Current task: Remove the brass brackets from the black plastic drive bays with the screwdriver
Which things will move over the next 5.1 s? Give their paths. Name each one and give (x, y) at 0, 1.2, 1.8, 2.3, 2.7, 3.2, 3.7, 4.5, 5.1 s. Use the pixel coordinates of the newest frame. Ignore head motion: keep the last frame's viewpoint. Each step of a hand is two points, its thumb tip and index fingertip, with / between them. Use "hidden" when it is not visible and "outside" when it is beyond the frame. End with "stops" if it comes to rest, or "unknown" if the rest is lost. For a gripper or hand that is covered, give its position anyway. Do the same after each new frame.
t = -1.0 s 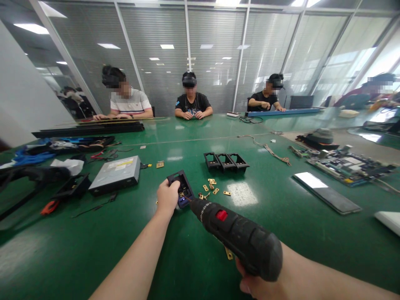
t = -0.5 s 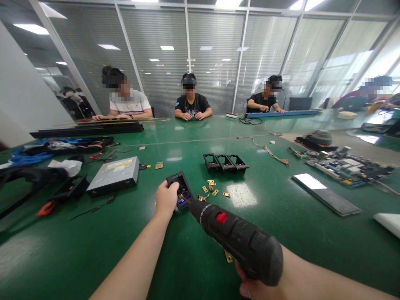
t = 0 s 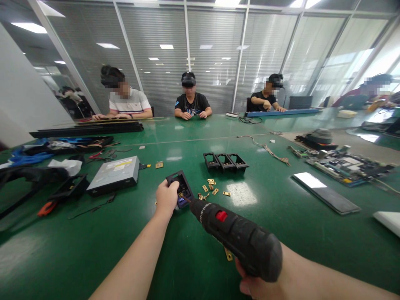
right hand: (245, 297)/(246, 277) (249, 299)/(250, 277) (248, 297)/(253, 277) (246, 296)/(256, 278) outside/(256, 280) (243, 296)/(256, 277) (245, 299)/(251, 280) stops

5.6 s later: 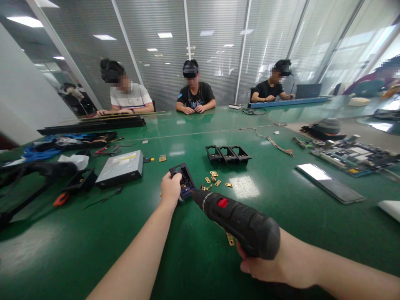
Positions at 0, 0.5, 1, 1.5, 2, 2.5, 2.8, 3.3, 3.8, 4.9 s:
right hand: (245, 273)/(247, 260) (246, 278)/(248, 264) (246, 277)/(247, 265) (246, 278)/(249, 263) (245, 276)/(246, 260) (245, 279)/(250, 261) (247, 284)/(251, 264) stops

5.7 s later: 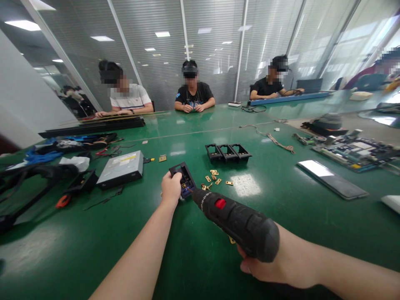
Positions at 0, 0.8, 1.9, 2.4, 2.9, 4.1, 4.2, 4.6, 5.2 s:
black cordless screwdriver with red switch: (234, 219) (233, 219) (233, 219) (233, 219) (234, 219) (231, 223) (230, 224) (232, 219) (237, 211)
right hand: (245, 276)/(252, 256) (246, 275)/(255, 257) (247, 277)/(252, 256) (248, 279)/(254, 257) (247, 278)/(254, 256) (243, 285)/(232, 246) (245, 288)/(232, 249) (243, 285)/(238, 250) (250, 273)/(236, 246)

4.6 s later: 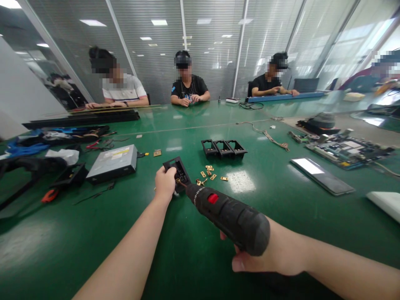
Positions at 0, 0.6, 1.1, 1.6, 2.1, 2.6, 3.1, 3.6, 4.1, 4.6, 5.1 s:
black cordless screwdriver with red switch: (225, 214) (230, 206) (231, 204) (230, 206) (228, 212) (230, 209) (232, 206) (231, 207) (231, 210) (231, 207) (232, 207)
right hand: (234, 278)/(230, 244) (241, 266)/(228, 240) (251, 261)/(207, 217) (251, 265)/(209, 226) (270, 297)/(227, 254) (254, 275)/(226, 242) (254, 268)/(225, 239) (253, 272)/(225, 241) (256, 282)/(220, 237) (259, 279)/(218, 233) (260, 280)/(220, 235)

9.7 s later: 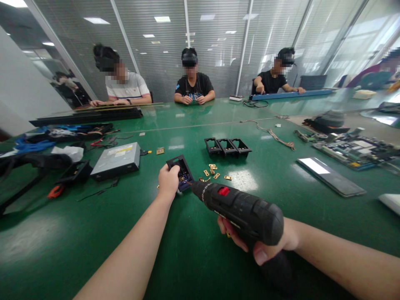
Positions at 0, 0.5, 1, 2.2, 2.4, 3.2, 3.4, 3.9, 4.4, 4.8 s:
black cordless screwdriver with red switch: (236, 208) (236, 207) (235, 207) (235, 207) (235, 207) (233, 208) (233, 208) (235, 206) (238, 199) (239, 200)
right hand: (266, 282)/(224, 235) (266, 284)/(224, 235) (266, 283)/(224, 234) (266, 284)/(225, 236) (267, 285)/(225, 235) (264, 285)/(224, 235) (266, 285)/(225, 236) (266, 282)/(222, 236) (265, 266)/(218, 216) (237, 239)/(229, 223)

